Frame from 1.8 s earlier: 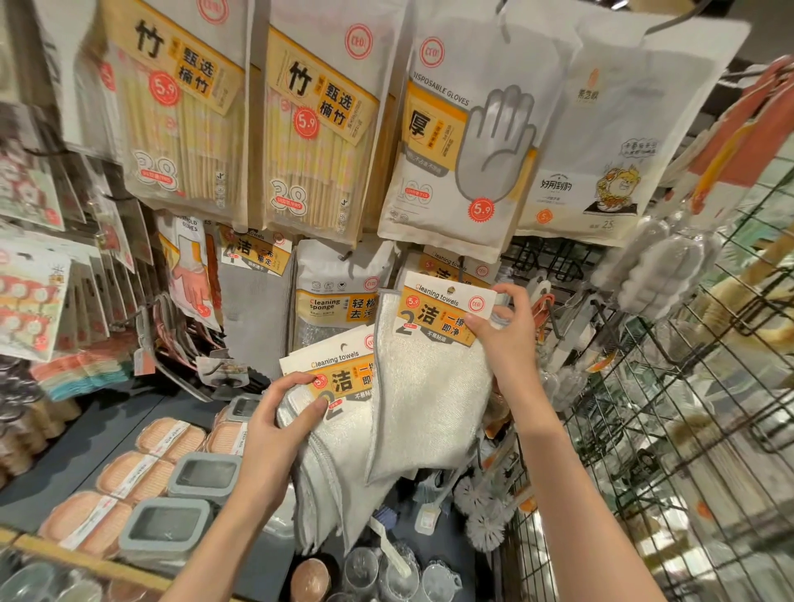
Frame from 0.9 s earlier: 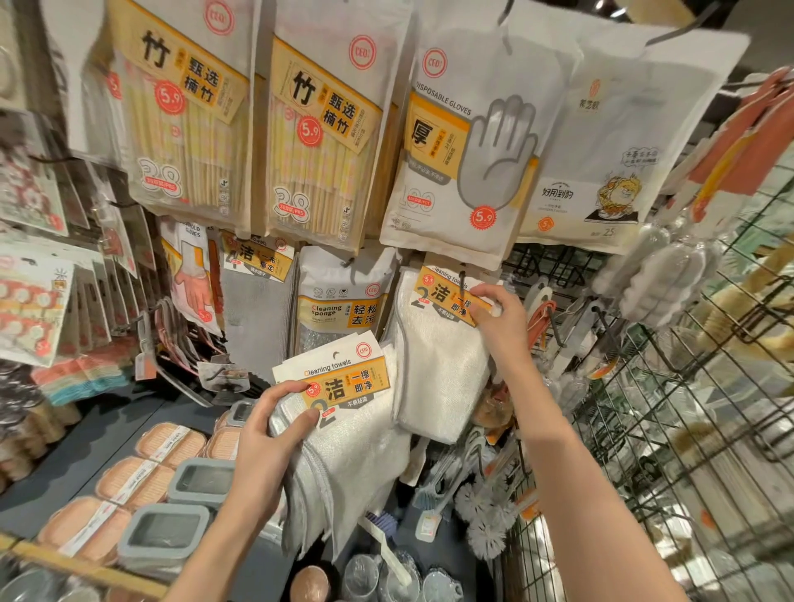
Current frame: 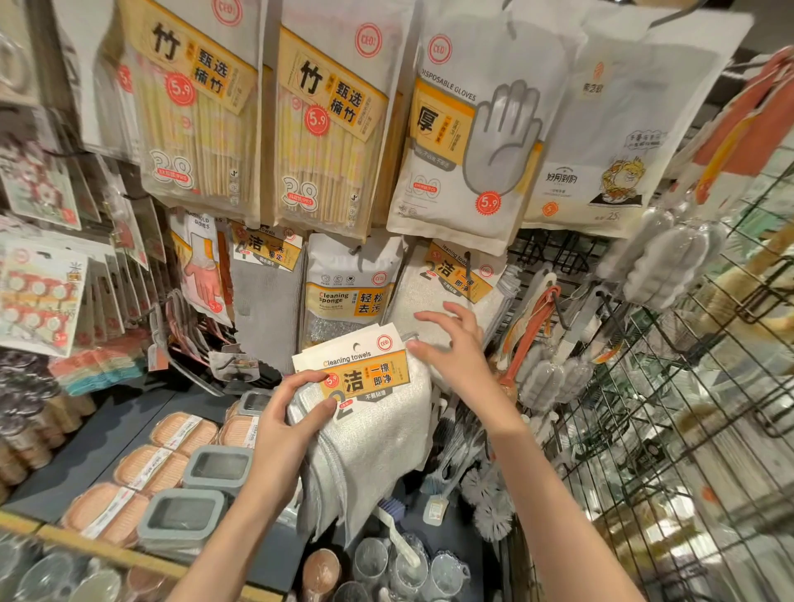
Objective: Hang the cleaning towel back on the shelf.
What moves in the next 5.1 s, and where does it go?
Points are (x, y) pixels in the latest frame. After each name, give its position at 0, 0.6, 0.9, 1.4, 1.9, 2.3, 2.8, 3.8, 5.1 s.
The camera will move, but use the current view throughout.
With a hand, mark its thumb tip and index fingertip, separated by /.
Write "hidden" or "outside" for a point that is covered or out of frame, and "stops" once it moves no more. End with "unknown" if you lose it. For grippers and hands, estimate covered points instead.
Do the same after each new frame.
white cleaning towel pack: (371, 422) (371, 438) (365, 482) (367, 485) (404, 438) (431, 382) (448, 360) (459, 318) (471, 311)
white cleaning towel pack: hidden hidden (304, 468) (297, 474) (322, 449) (341, 419) (352, 411) (368, 416) (384, 440)
left hand: (336, 400)/(329, 378) (343, 404)/(322, 376) (330, 417)/(313, 388) (321, 425)/(306, 391) (325, 400)/(311, 375) (328, 388)/(316, 361) (334, 385)/(322, 358) (335, 392)/(321, 357) (351, 396)/(318, 357)
right hand: (406, 342)/(411, 315) (385, 382)/(409, 349) (400, 391)/(426, 364) (409, 394)/(433, 369) (443, 364)/(459, 344) (467, 327)/(486, 308) (487, 308)/(508, 293) (468, 307)/(478, 280) (405, 383)/(435, 358)

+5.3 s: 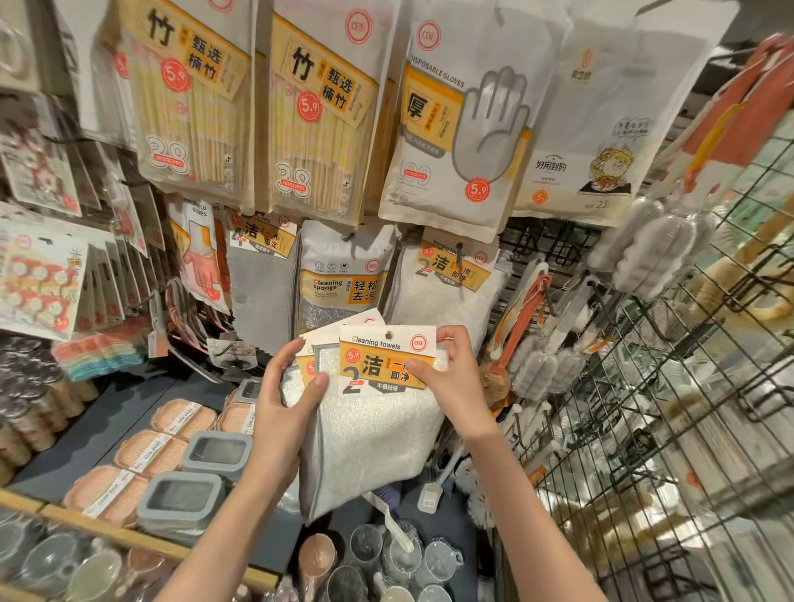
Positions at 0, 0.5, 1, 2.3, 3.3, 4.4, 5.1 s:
white cleaning towel pack: (378, 416) (416, 386) (438, 352) (444, 301) stops
white cleaning towel pack: (310, 366) (328, 416) (347, 407) (359, 401) (363, 432) (390, 421) (428, 359)
white cleaning towel pack: hidden hidden hidden hidden hidden (306, 413) (329, 401)
left hand: (331, 373)/(307, 338) (320, 377)/(310, 342) (328, 372)/(329, 363) (333, 385)/(314, 345) (343, 408)/(309, 351) (326, 380)/(320, 367) (321, 386)/(314, 358)
right hand: (407, 362)/(431, 341) (455, 334)/(468, 312) (483, 301)/(498, 282) (461, 291)/(465, 270) (380, 385)/(394, 342) (423, 359)/(431, 338) (475, 302)/(489, 282)

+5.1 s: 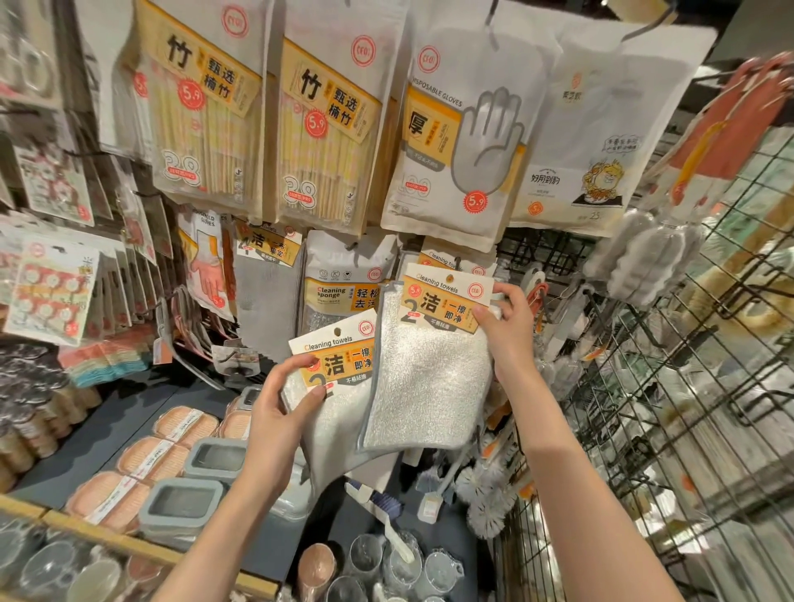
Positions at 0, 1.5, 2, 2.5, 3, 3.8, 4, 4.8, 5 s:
white cleaning towel pack: (428, 364) (435, 350) (440, 346) (438, 312) (456, 258) (456, 258) (456, 258) hidden hidden
white cleaning towel pack: (333, 403) (328, 402) (335, 402) (342, 403) (361, 403) (442, 341) (443, 338) (437, 315) (439, 314)
left hand: (324, 389)/(318, 361) (306, 391)/(299, 361) (306, 391)/(300, 362) (311, 390)/(303, 360) (335, 387)/(322, 356) (422, 316)/(428, 286) (424, 309)/(431, 281) (422, 311)/(433, 270) (426, 314)/(431, 273)
right hand: (473, 308)/(486, 289) (485, 297)/(498, 281) (482, 299)/(484, 285) (463, 293)/(473, 274) (396, 354)/(417, 311) (477, 318)/(481, 283) (480, 311)/(483, 278) (473, 314)/(473, 278) (467, 313)/(471, 278)

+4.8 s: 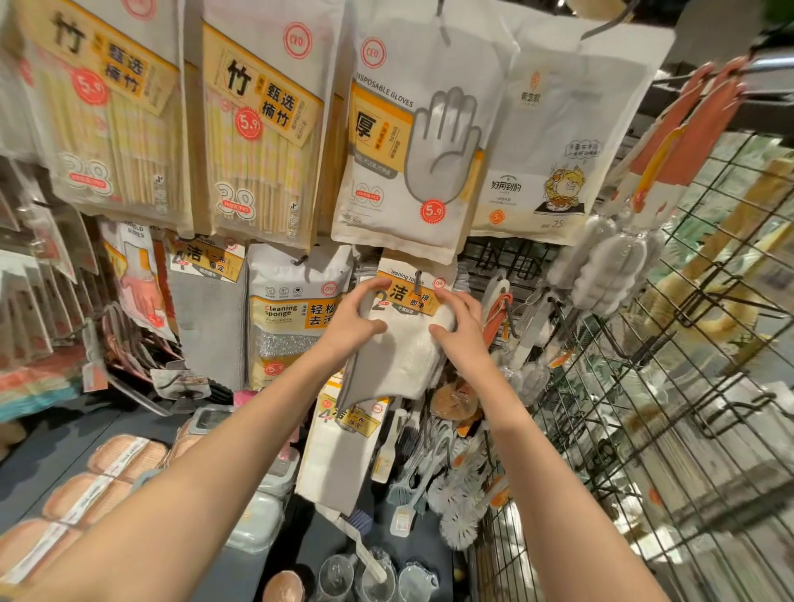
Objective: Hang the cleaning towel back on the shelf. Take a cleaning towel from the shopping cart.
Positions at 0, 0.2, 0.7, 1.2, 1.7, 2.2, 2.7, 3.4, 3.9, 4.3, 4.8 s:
left hand: (381, 329)/(392, 283) (386, 331)/(390, 286) (339, 386)/(337, 342) outside/(54, 562) unknown
right hand: (436, 328)/(435, 289) (430, 328)/(434, 290) (422, 371)/(436, 337) (162, 572)/(173, 496) unknown

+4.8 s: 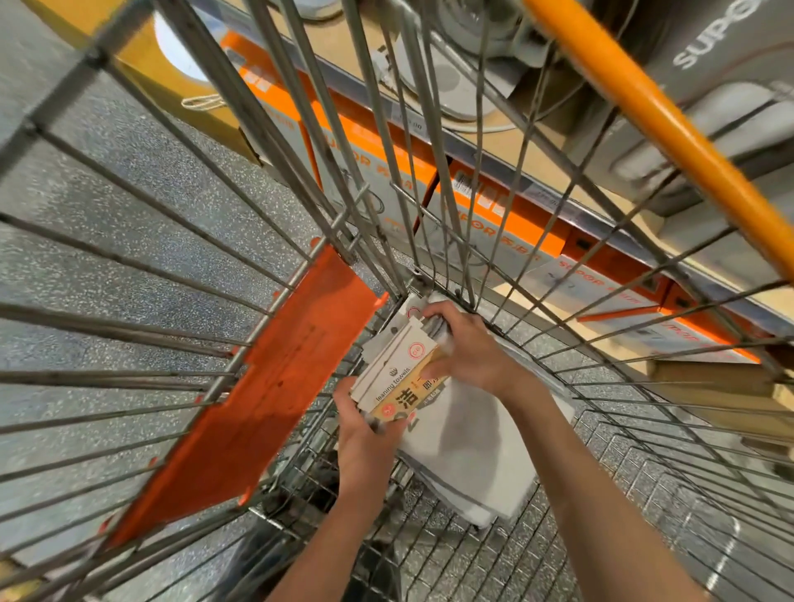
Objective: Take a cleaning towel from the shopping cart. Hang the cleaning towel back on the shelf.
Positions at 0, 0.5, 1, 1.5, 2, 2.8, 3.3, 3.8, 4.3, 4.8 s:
white cleaning towel pack: (453, 422) (450, 427) (452, 430) (453, 436) (459, 444) (745, 523) hidden hidden hidden hidden
stack of white cleaning towel packs: (443, 434) (440, 439) (442, 442) (444, 449) (450, 459) hidden hidden hidden hidden hidden
right hand: (424, 374)/(420, 315) (420, 376)/(418, 308) (418, 377)/(420, 316) (425, 387)/(432, 325) (434, 401)/(442, 349) unknown

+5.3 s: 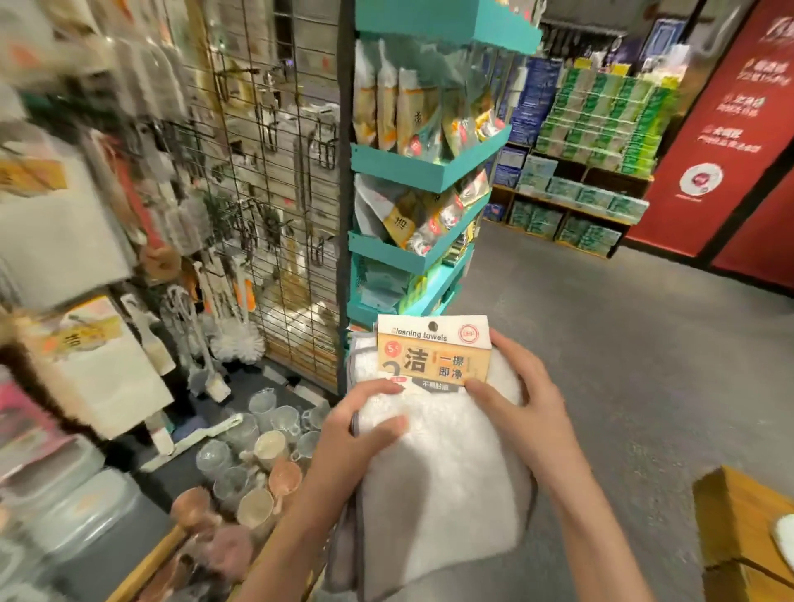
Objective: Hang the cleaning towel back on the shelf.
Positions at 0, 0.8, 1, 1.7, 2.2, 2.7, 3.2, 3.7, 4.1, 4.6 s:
white cleaning towel pack: (437, 453) (293, 290) (282, 277) (196, 274) (150, 261) (94, 233) (84, 225) (47, 195) (39, 189) (39, 189)
stack of white cleaning towel packs: (427, 465) (285, 295) (238, 297) (152, 308) (118, 301) (102, 293) (106, 283) (106, 285) (100, 309) (98, 341)
left hand: (409, 428)/(408, 398) (270, 283)/(216, 246) (258, 266)/(181, 235) (156, 258)/(94, 256) (98, 254)/(31, 253) (65, 268)/outside (65, 268)/outside (64, 272)/outside (55, 297)/outside (33, 335)/outside
right hand: (464, 381)/(481, 329) (298, 240)/(309, 234) (273, 228)/(283, 223) (175, 222)/(170, 203) (123, 191)/(118, 169) (81, 162)/(69, 133) (59, 165)/(40, 159) (51, 179)/(37, 165) (32, 239)/(10, 238) (34, 284)/(33, 259)

